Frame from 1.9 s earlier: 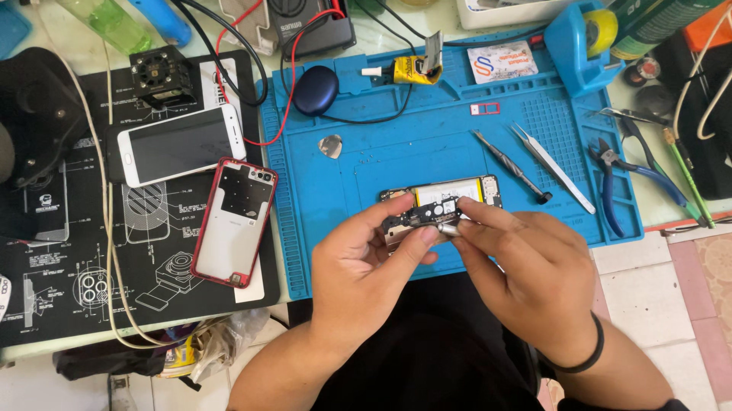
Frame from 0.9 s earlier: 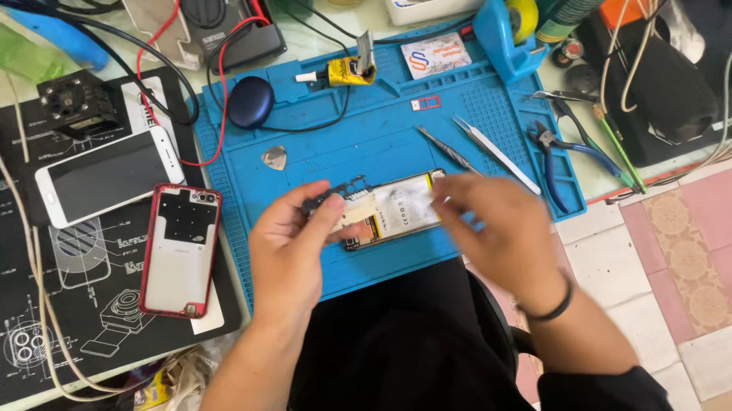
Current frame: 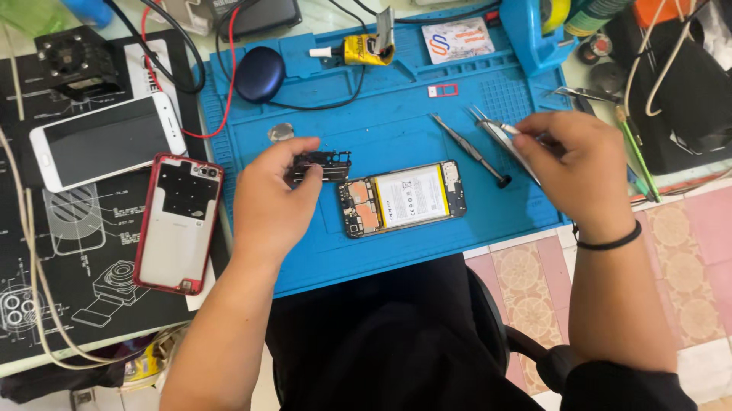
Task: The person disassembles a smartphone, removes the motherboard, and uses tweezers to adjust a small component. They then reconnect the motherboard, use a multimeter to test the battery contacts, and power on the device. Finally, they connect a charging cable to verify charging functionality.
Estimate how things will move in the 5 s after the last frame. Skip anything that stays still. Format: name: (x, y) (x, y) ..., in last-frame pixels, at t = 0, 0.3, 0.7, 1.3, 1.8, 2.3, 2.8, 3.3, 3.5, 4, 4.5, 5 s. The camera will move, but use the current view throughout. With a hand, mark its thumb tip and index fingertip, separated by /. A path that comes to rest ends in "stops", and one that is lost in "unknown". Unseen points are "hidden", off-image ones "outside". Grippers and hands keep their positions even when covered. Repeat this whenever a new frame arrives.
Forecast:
black and silver motherboard cover plate: (321, 167) (293, 156) (278, 177) (239, 158) stops
silver craft knife: (528, 137) (492, 153) (440, 175) (416, 181) (450, 166) (474, 140) (563, 117) stops
left hand: (316, 171)/(312, 146) (296, 165)/(292, 142) (277, 185)/(273, 170) (329, 206)/(318, 167) (359, 190)/(358, 164) (369, 176)/(369, 162) (367, 192)/(364, 146) (366, 218)/(365, 136) (339, 160)/(330, 114) (350, 192)/(354, 149) (360, 195)/(359, 156) (356, 193)/(360, 158)
right hand: (517, 140)/(526, 131) (480, 156)/(483, 140) (429, 180)/(428, 165) (404, 186)/(403, 174) (438, 172)/(438, 158) (469, 147)/(475, 134) (461, 144)/(468, 135) (381, 203)/(381, 195) (376, 197)/(381, 186) (366, 204)/(364, 189) (382, 211)/(367, 194) (385, 224)/(360, 203)

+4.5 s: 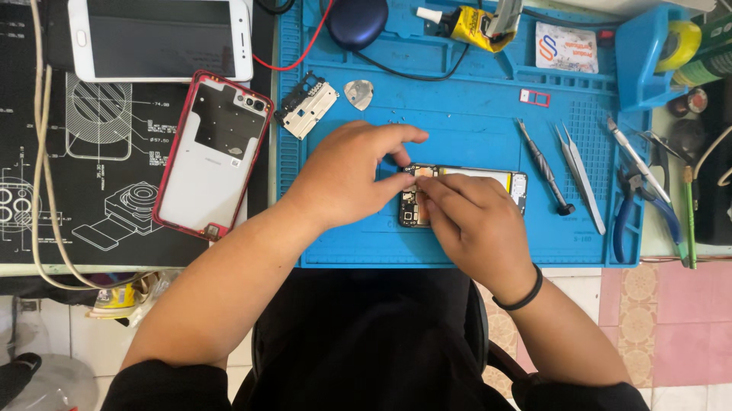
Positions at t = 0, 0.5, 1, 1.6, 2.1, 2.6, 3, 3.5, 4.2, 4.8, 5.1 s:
left hand: (411, 181)/(423, 141) (407, 178)/(424, 143) (407, 181)/(422, 146) (407, 182)/(425, 149) (406, 183)/(421, 150) (403, 180)/(417, 150) (411, 181)/(415, 149) (409, 218)/(419, 123) (420, 209)/(423, 125) (420, 200)/(425, 130) (420, 199)/(426, 131)
right hand: (429, 204)/(421, 182) (427, 218)/(410, 189) (410, 224)/(415, 194) (407, 237)/(413, 197) (402, 235)/(414, 192) (396, 232)/(411, 189) (434, 206)/(435, 187) (436, 186)/(430, 179) (495, 183)/(481, 174) (428, 181)/(441, 170) (433, 175)/(440, 170)

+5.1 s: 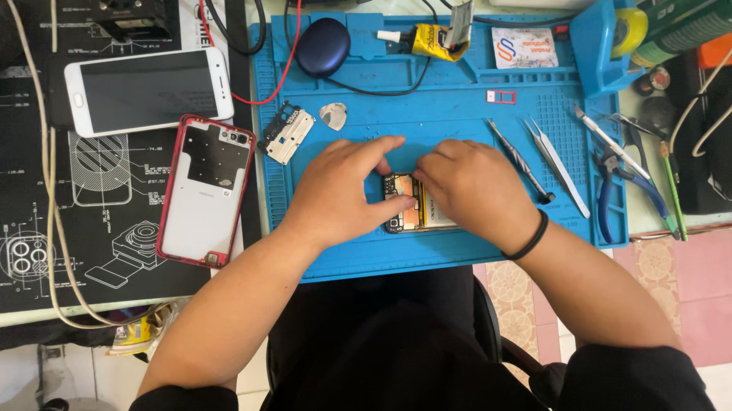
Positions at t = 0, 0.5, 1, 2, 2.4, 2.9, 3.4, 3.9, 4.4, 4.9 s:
left hand: (407, 205)/(404, 141) (408, 206)/(402, 144) (405, 203)/(402, 147) (413, 202)/(411, 153) (417, 202)/(412, 155) (417, 204)/(412, 154) (416, 203)/(412, 154) (417, 205)/(411, 157) (416, 208)/(408, 162) (416, 224)/(409, 178)
right hand: (418, 181)/(423, 175) (423, 196)/(427, 188) (409, 121)/(420, 116) outside outside outside outside outside outside outside

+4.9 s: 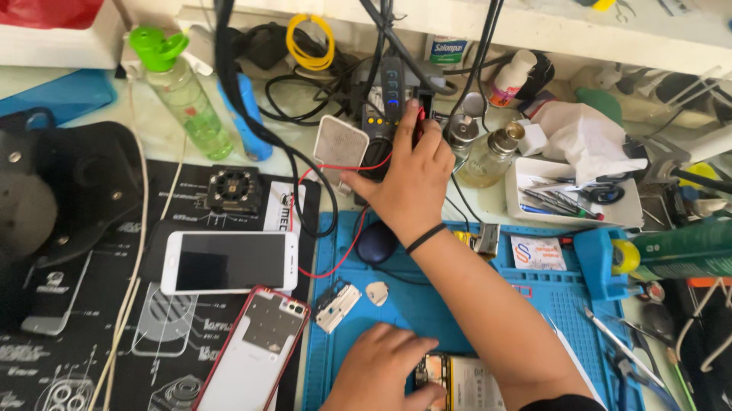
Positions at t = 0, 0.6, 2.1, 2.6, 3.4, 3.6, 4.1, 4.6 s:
red multimeter probe with lead: (420, 118) (420, 118) (420, 118) (420, 118) (420, 118) (420, 118) (428, 126) (416, 157)
left hand: (436, 393)/(431, 341) (432, 406)/(422, 354) (434, 393)/(426, 350) (437, 384)/(430, 345) (439, 381)/(434, 340) (439, 379)/(434, 339) (438, 380)/(436, 339) (439, 360)/(432, 330)
right hand: (345, 178)/(418, 103) (338, 187)/(408, 93) (367, 183)/(390, 132) (411, 186)/(410, 177) (466, 179)/(475, 192) (418, 199)/(419, 171) (415, 178)/(411, 171) (432, 130)/(435, 120)

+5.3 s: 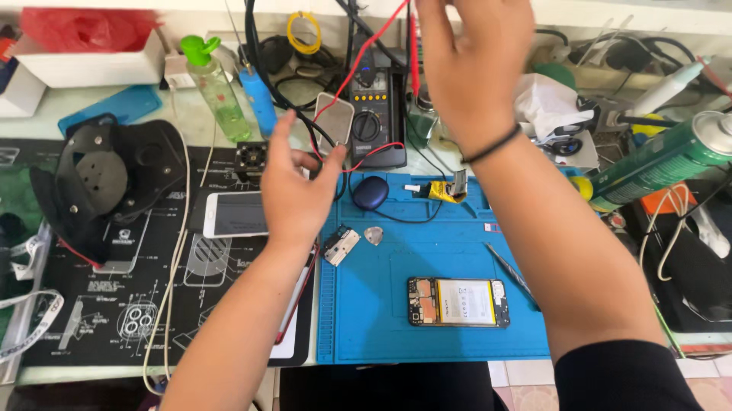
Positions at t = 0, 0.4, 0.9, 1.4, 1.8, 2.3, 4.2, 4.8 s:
red multimeter probe with lead: (450, 150) (483, 172) (504, 176) (400, 139) (359, 197) (333, 119) outside outside
left hand: (345, 154)/(295, 114) (339, 158)/(307, 92) (293, 123)/(283, 91) (273, 160)/(278, 156) (296, 183)/(296, 135) (240, 108)/(193, 79) outside/(312, 397) outside/(281, 385)

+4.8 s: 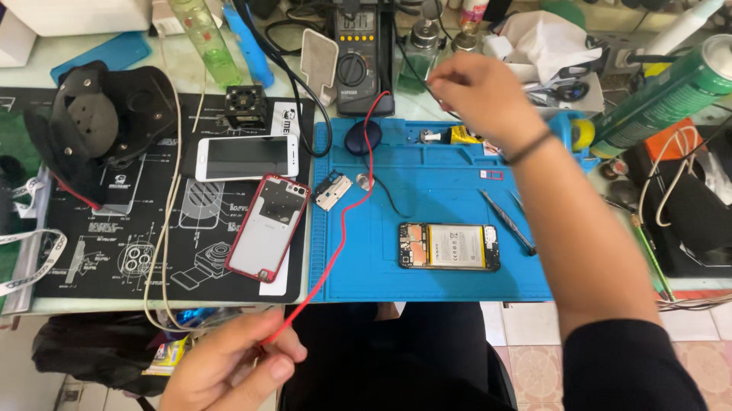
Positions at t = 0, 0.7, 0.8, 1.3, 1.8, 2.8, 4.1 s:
red multimeter probe with lead: (261, 348) (282, 337) (294, 336) (268, 325) (319, 327) (426, 332) (326, 254)
black multimeter probe with lead: (387, 57) (388, 58) (388, 52) (402, 100) (444, 352) (514, 401) (493, 257)
left hand: (279, 372)/(272, 316) (272, 347)/(295, 363) (274, 346)/(297, 359) (276, 344)/(272, 322) outside/(425, 394) outside/(431, 354) (363, 258)/(353, 247)
right hand: (433, 82)/(431, 81) (372, 42)/(388, 38) (377, 26)/(389, 26) (456, 76)/(450, 71) (435, 361)/(410, 334) (481, 408)/(446, 398) (473, 237)/(472, 223)

